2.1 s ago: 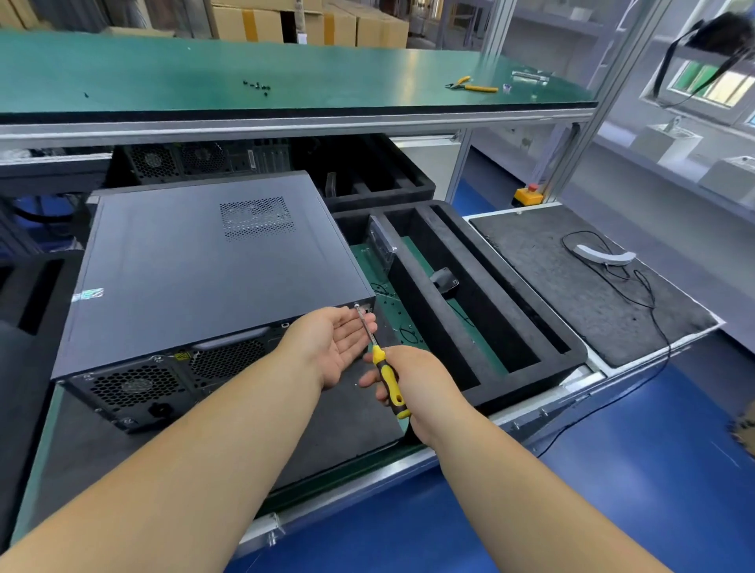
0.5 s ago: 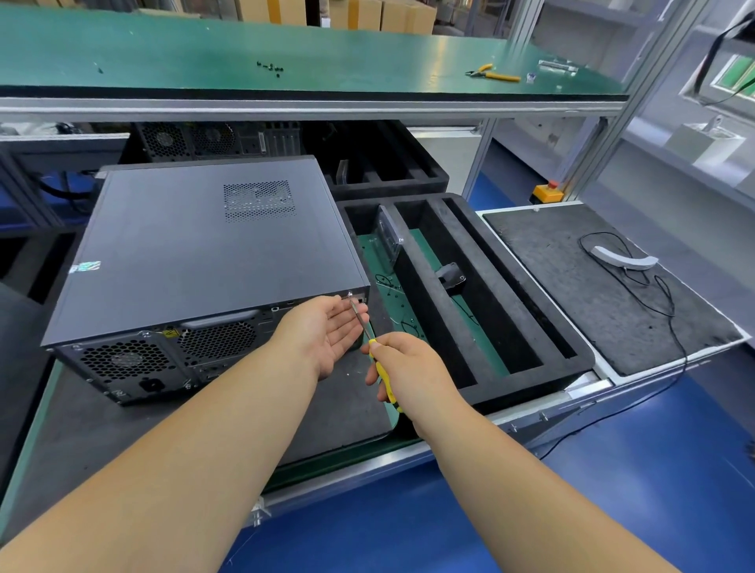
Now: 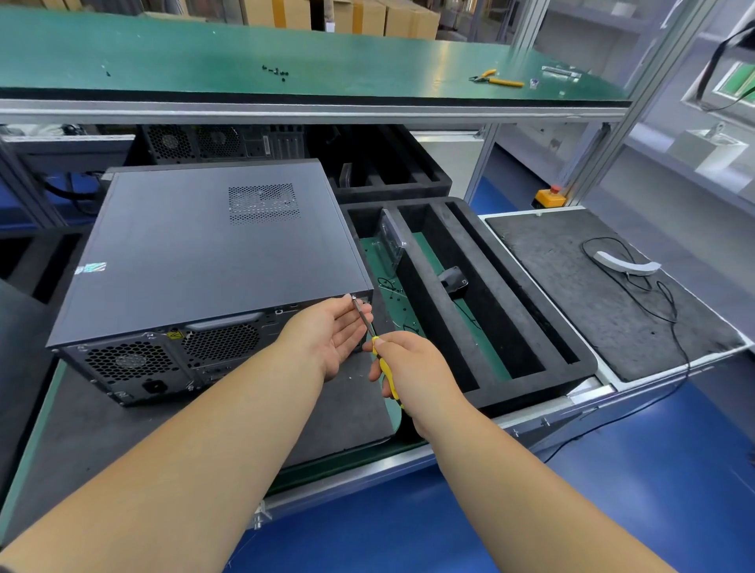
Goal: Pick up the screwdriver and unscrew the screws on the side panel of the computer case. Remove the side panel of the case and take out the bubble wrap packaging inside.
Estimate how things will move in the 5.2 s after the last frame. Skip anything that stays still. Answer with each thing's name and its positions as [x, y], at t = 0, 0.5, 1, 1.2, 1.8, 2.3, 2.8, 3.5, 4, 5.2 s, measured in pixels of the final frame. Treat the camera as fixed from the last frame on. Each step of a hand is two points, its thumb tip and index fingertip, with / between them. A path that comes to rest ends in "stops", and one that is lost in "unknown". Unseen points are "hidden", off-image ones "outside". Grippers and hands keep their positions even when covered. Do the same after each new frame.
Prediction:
yellow and black screwdriver: [380, 358] [376, 355] [373, 355] [371, 358] [380, 357] [433, 328] [463, 314] [476, 327] [473, 334] [447, 344]
dark gray vented side panel: [217, 245] [217, 245] [217, 245] [217, 245] [217, 245] [217, 245] [217, 245] [217, 245] [217, 245] [229, 233]
left hand: [351, 298]/[365, 303] [357, 292]/[365, 301] [348, 291]/[365, 303] [348, 289]/[366, 304] [356, 294]/[368, 302] [378, 309]/[392, 324] [407, 303]/[423, 330] [394, 292]/[416, 299] [398, 293]/[420, 300] [197, 334]/[173, 272]
right hand: [378, 339]/[363, 344] [375, 346]/[349, 359] [357, 345]/[364, 356] [370, 348]/[349, 360] [358, 346]/[365, 355] [398, 325]/[401, 329] [427, 317]/[430, 317] [467, 328]/[470, 326] [460, 338]/[470, 329] [250, 328]/[238, 263]

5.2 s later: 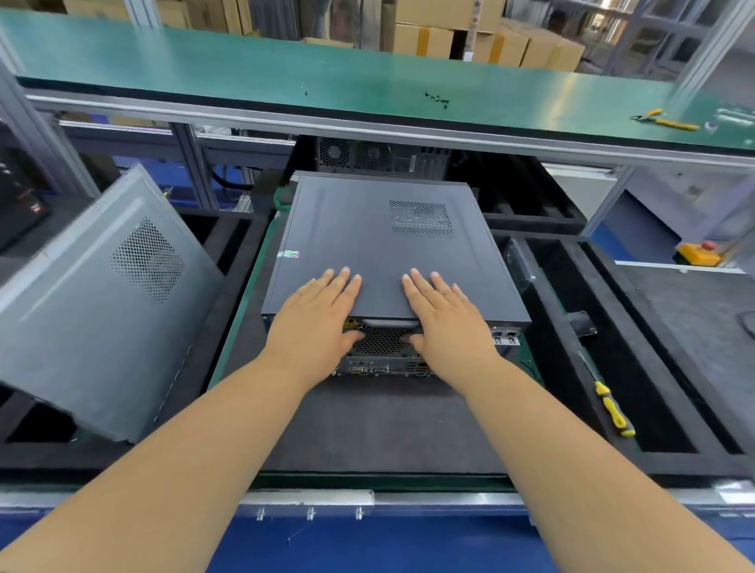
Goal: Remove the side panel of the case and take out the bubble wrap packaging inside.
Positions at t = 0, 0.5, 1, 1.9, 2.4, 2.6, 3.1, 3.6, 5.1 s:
dark gray vented side panel: [389, 242] [388, 243] [390, 246] [392, 244] [393, 236] [394, 230] [406, 226] [552, 232] outside
left hand: [364, 328]/[355, 270] [364, 325]/[355, 274] [357, 326]/[356, 276] [272, 318]/[263, 309] [268, 287]/[274, 291] [275, 269]/[275, 266] [278, 273]/[277, 263] [404, 282]/[418, 273] outside
right hand: [404, 332]/[408, 272] [408, 328]/[408, 275] [412, 329]/[407, 274] [412, 328]/[408, 329] [407, 307]/[406, 309] [413, 275]/[410, 281] [419, 277]/[424, 277] [591, 278]/[591, 270] outside

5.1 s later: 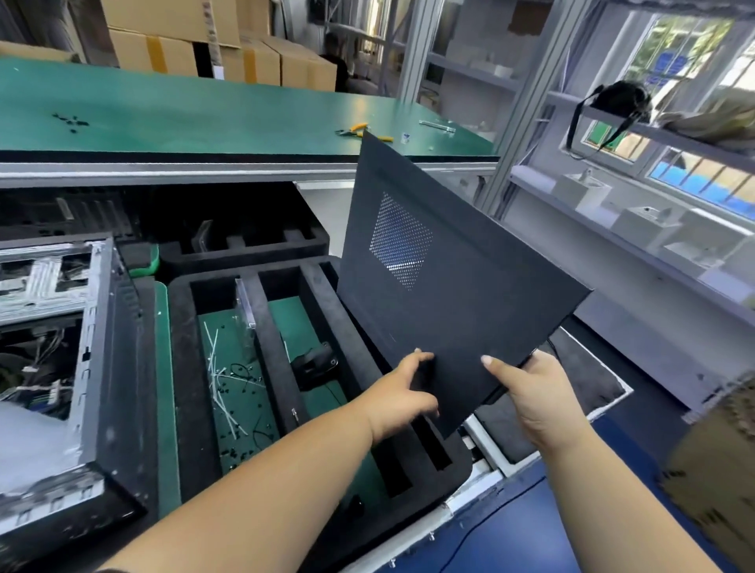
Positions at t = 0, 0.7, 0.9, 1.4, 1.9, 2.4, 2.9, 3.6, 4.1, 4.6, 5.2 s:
dark gray vented side panel: [446, 278] [434, 319] [435, 321] [426, 321] [401, 321] [401, 321] [401, 321] [401, 321] [401, 321] [401, 321] hidden
clear bubble wrap roll: [30, 443] [30, 443] [30, 443] [30, 443] [30, 443] [30, 443] outside outside outside outside outside
left hand: [436, 412]/[437, 354] [392, 385]/[394, 343] [381, 390]/[385, 345] [350, 410]/[359, 356] [76, 478]/[111, 412] outside outside outside outside outside unknown
right hand: [485, 358]/[477, 344] [454, 384]/[452, 370] [453, 386]/[450, 375] [448, 404]/[459, 409] [203, 392]/[215, 386] outside outside/[7, 407] outside outside outside outside

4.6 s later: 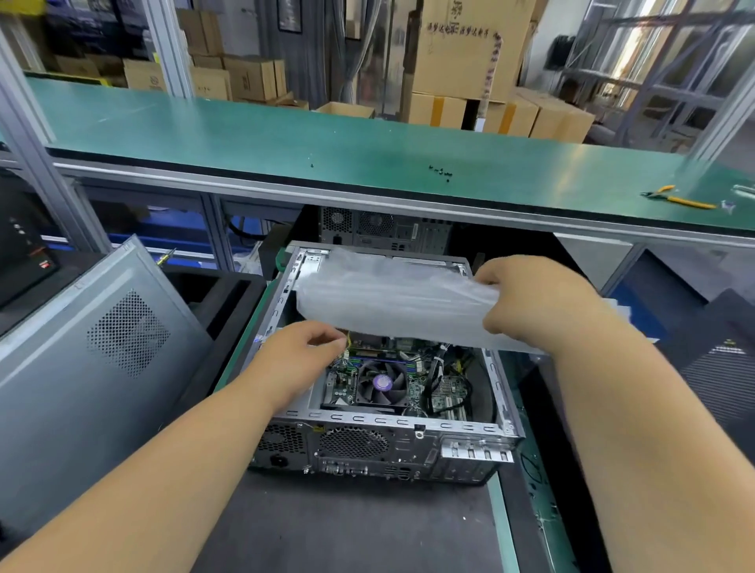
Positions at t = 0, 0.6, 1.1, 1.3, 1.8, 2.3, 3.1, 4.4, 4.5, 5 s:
clear bubble wrap roll: [419, 305] [243, 312] outside outside outside outside hidden hidden hidden hidden
left hand: [345, 339]/[348, 340] [248, 291]/[263, 285] outside outside outside outside unknown
right hand: [501, 317]/[473, 288] [276, 324]/[285, 279] outside outside outside outside unknown

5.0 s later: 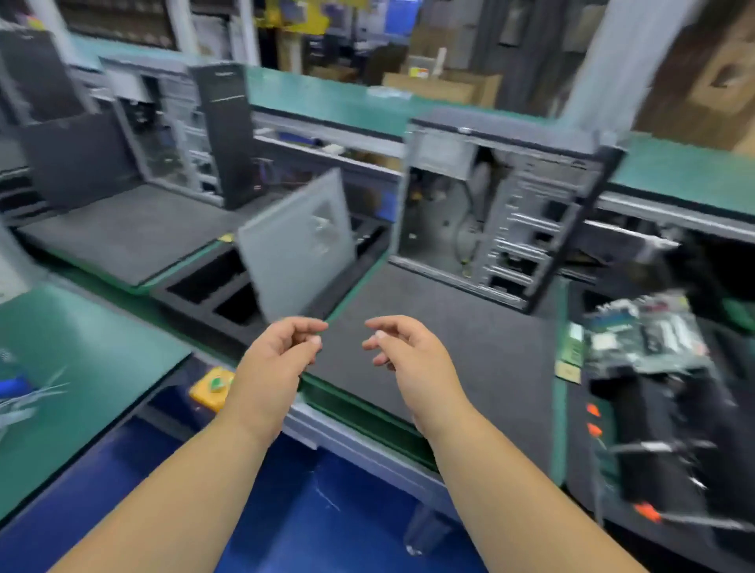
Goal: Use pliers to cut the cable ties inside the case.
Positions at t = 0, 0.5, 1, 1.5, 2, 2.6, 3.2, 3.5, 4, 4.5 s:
left hand: [314, 342]/[325, 327] outside outside outside outside outside outside outside outside outside
right hand: [381, 339]/[365, 330] outside outside outside outside outside outside outside outside outside

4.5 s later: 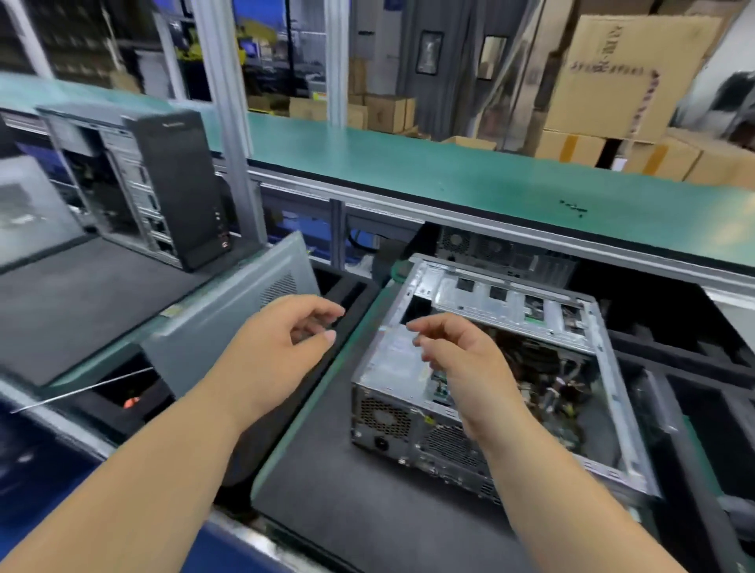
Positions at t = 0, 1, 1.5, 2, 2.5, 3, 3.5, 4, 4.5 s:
gray-handled cutting pliers: [194, 359] [194, 359] [196, 356] [142, 225] [254, 195] [552, 364] [601, 372] [637, 386] [645, 387]
left hand: [331, 334]/[345, 314] [166, 348]/[185, 337] [185, 356]/[177, 358] [138, 233]/[145, 239] [255, 210]/[260, 221] [542, 378]/[549, 401] [570, 376]/[590, 375] [553, 379]/[555, 373] [568, 390]/[560, 394]
right hand: [421, 341]/[409, 327] [136, 247]/[123, 240] [147, 247]/[137, 241] [173, 232]/[159, 213] [204, 273]/[323, 187] [506, 446]/[598, 353] [611, 408]/[606, 381] [627, 389]/[646, 406] [638, 402]/[666, 386]

